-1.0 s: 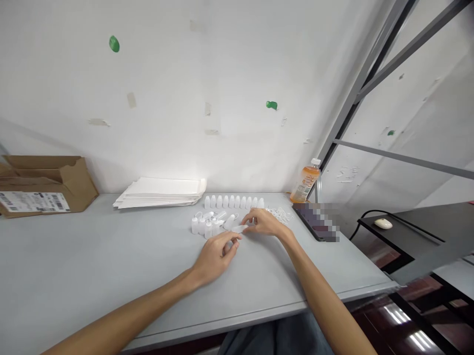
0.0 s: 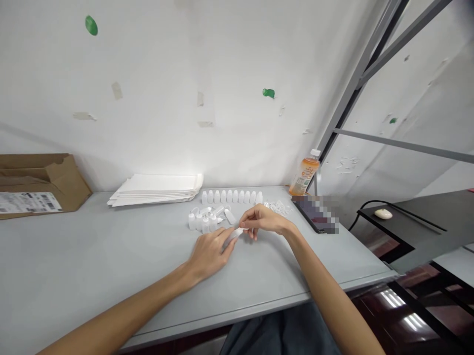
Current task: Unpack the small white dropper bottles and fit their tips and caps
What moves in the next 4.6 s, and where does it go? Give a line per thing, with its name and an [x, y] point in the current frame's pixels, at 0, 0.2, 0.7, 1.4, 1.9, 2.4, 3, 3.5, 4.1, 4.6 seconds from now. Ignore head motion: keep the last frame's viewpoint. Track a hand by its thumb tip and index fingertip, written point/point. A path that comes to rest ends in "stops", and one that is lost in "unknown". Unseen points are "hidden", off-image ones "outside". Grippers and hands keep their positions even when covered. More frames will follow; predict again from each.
right hand: [239, 228]/[240, 231] [236, 231]/[236, 232] [236, 229]/[242, 235] [241, 228]/[243, 233] [240, 227]/[244, 233] [242, 228]/[245, 233] [247, 222]/[249, 227] [243, 217]/[240, 220] [232, 228]/[240, 238] [232, 230]/[236, 235]

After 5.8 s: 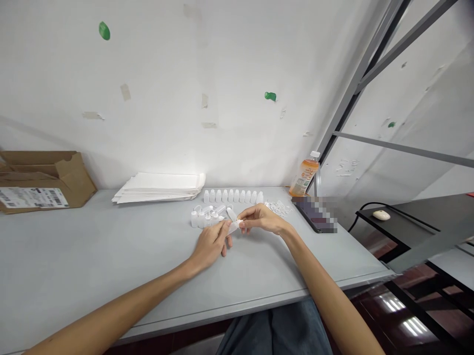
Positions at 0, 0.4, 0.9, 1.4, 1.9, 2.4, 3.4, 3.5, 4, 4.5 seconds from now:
white bottle cap: [240, 223] [241, 221] [243, 220] [243, 220] [262, 199] [263, 213] hidden hidden hidden hidden
left hand: [230, 221]/[233, 237] [236, 228]/[233, 226] [234, 224]/[230, 240] [234, 223]/[230, 240] [235, 224]/[228, 242] [236, 225]/[228, 243] [237, 227]/[233, 242] [237, 227]/[233, 242] [237, 227]/[234, 242] [238, 228]/[237, 232]
right hand: [240, 227]/[236, 226] [241, 222]/[239, 226] [245, 226]/[239, 221] [243, 223]/[239, 221] [261, 201]/[261, 201] [263, 213]/[263, 215] [270, 219]/[262, 218] [271, 219]/[263, 219] [270, 216]/[264, 217] [240, 225]/[237, 226]

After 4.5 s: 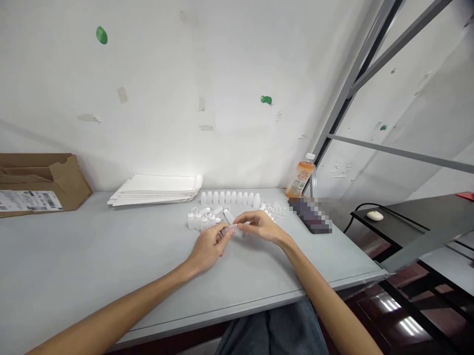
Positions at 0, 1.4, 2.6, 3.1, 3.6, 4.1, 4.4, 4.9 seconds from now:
small white dropper bottle: [228, 231] [231, 225] [235, 230] [234, 229] [233, 227] [255, 202] stops
small translucent dropper tip: [235, 226] [240, 218] [276, 204] hidden hidden hidden hidden hidden
left hand: [235, 230]/[234, 234] [234, 225]/[226, 241] [237, 232]/[229, 246] [237, 233]/[234, 237] [234, 232]/[234, 226] [233, 235]/[237, 231] [232, 238]/[238, 233] [232, 238]/[238, 234]
right hand: [237, 226]/[234, 227] [240, 213]/[241, 224] [278, 203]/[276, 203] [278, 196]/[277, 194] [236, 223]/[236, 222] [256, 194]/[258, 196] [252, 197]/[252, 196] [252, 199]/[251, 197]

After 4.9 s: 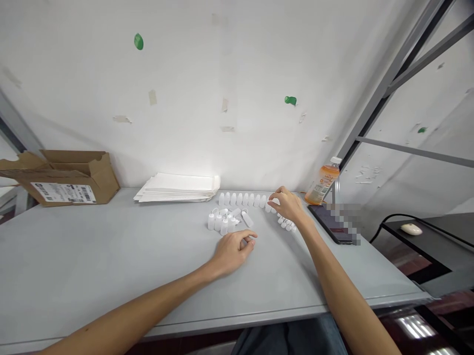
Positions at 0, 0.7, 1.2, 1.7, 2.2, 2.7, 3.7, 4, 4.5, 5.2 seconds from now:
small white dropper bottle: [270, 205] [275, 205] [279, 204] stops
small white dropper bottle: [247, 219] [247, 219] [251, 222] [261, 220] [257, 228] [253, 226] [251, 225] [255, 225] [254, 227] [253, 228]
white bottle cap: [244, 214] [244, 214] [249, 219] [262, 214] [260, 222] [259, 221] [256, 218] [260, 219] [259, 220] hidden
left hand: [253, 241]/[258, 238] [252, 242]/[257, 239] [252, 241]/[256, 242] [262, 234]/[259, 226] [264, 229]/[262, 235] [260, 224]/[261, 229] [258, 221]/[259, 221] [261, 225]/[262, 223] [261, 228]/[258, 221] [260, 229]/[258, 226]
right hand: [271, 202]/[269, 200] [264, 198]/[264, 199] [253, 225]/[262, 231] [256, 224]/[261, 224] [259, 212]/[263, 220] [262, 218]/[260, 221] [262, 217]/[255, 218] [270, 213]/[263, 213] [267, 207]/[267, 215] [255, 217]/[265, 232]

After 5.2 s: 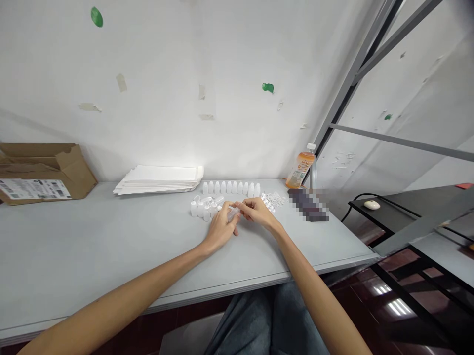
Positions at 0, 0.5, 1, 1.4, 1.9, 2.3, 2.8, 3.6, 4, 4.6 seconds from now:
white bottle cap: hidden hidden hidden hidden hidden hidden [246, 201] [278, 209] hidden hidden
right hand: [235, 202]/[245, 215] [236, 202]/[245, 212] [237, 200]/[249, 212] [237, 200]/[251, 211] [239, 199]/[250, 210] [240, 198]/[250, 209] [245, 194]/[250, 205] [281, 213]/[278, 211] [286, 212]/[279, 203] [241, 204]/[241, 212]

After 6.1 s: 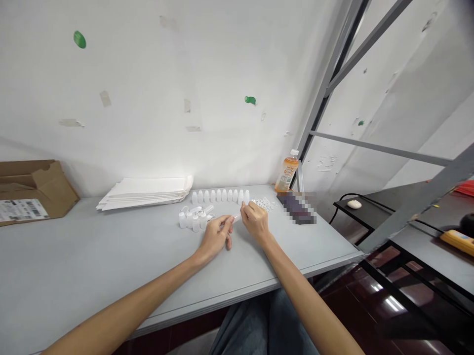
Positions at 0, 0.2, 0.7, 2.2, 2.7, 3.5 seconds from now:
small white dropper bottle: [234, 219] [231, 219] [234, 223] [234, 224] [233, 220] [239, 195]
small translucent dropper tip: [241, 212] [257, 202] [262, 197] hidden hidden hidden
left hand: [234, 218]/[232, 230] [230, 217]/[230, 227] [234, 222]/[235, 225] [235, 224]/[237, 224] [233, 223]/[233, 216] [225, 222]/[234, 218]
right hand: [245, 203]/[247, 217] [255, 198]/[258, 213] [262, 196]/[259, 202] [274, 202]/[269, 200] [235, 214]/[234, 212] [235, 191]/[234, 191]

